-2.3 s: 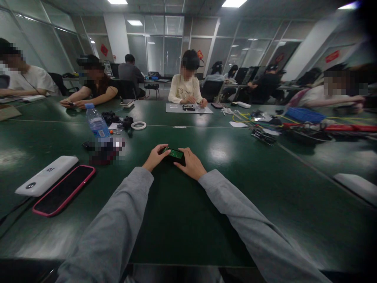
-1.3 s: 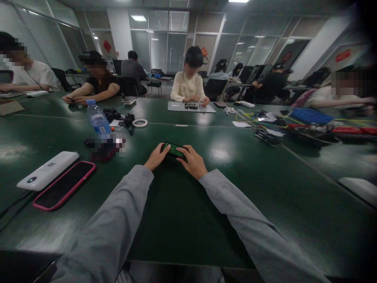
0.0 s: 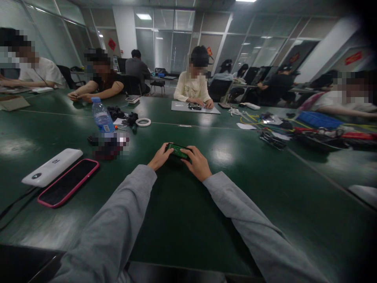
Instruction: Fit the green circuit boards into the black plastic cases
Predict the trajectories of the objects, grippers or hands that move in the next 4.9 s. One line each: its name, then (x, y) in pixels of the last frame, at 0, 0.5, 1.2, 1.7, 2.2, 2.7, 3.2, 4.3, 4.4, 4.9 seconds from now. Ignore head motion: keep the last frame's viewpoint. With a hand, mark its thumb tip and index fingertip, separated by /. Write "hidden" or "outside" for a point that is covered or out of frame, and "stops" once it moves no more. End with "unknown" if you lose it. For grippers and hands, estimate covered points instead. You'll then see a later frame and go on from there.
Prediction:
green circuit board with small display: (178, 151) (178, 151) (178, 151) (179, 152) (179, 153) (183, 151) (192, 151) (188, 153) stops
black plastic case: (177, 153) (177, 153) (178, 154) (178, 154) (178, 155) (182, 153) (192, 149) (188, 151) stops
left hand: (173, 148)/(174, 144) (173, 149)/(174, 145) (173, 150)/(175, 145) (173, 150)/(175, 144) (175, 151)/(176, 145) (172, 143)/(176, 142) (183, 152)/(184, 147) stops
right hand: (184, 159)/(181, 150) (184, 159)/(182, 150) (184, 159)/(181, 151) (183, 161)/(181, 149) (183, 161)/(179, 150) (183, 158)/(183, 147) (198, 145)/(194, 148) (194, 148)/(190, 150) stops

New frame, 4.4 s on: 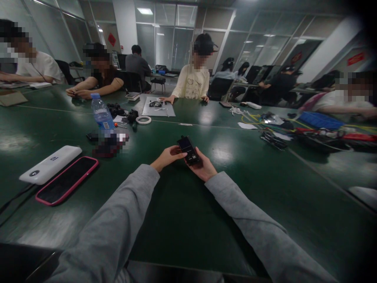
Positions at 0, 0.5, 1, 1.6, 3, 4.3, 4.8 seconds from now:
right hand: (195, 147)/(191, 149) (195, 148)/(190, 150) (195, 148)/(190, 149) (193, 149)/(189, 150) (186, 156)/(186, 150) (184, 156)/(185, 150) (189, 151)/(185, 150)

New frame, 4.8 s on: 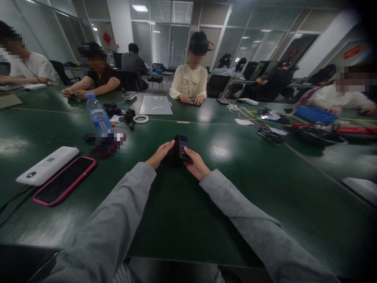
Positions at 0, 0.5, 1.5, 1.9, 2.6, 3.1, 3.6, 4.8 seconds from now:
green circuit board with small display: (183, 148) (182, 148) hidden hidden (168, 148) stops
black plastic case: (180, 148) (178, 148) (175, 148) (171, 148) (185, 141) (181, 148) hidden (270, 154)
right hand: (186, 148)/(182, 148) (186, 147)/(182, 148) (174, 158)/(188, 140) (174, 159)/(179, 143) (193, 148)/(197, 136) (189, 149)/(188, 140) unknown

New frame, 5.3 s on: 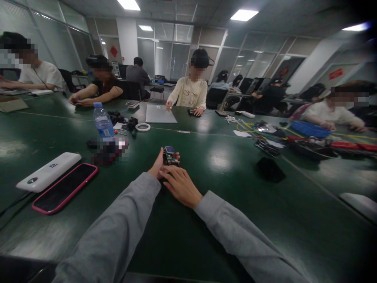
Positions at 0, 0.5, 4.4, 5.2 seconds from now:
green circuit board with small display: (170, 156) (172, 155) (240, 156) (182, 161)
black plastic case: (270, 169) (270, 169) (237, 160) (182, 164)
left hand: (163, 148)/(176, 152) (164, 146)/(174, 150) (170, 149)/(172, 148) (176, 157)/(177, 151)
right hand: (167, 182)/(160, 172) (171, 169)/(172, 153) (237, 162)/(244, 156) (184, 171)/(187, 156)

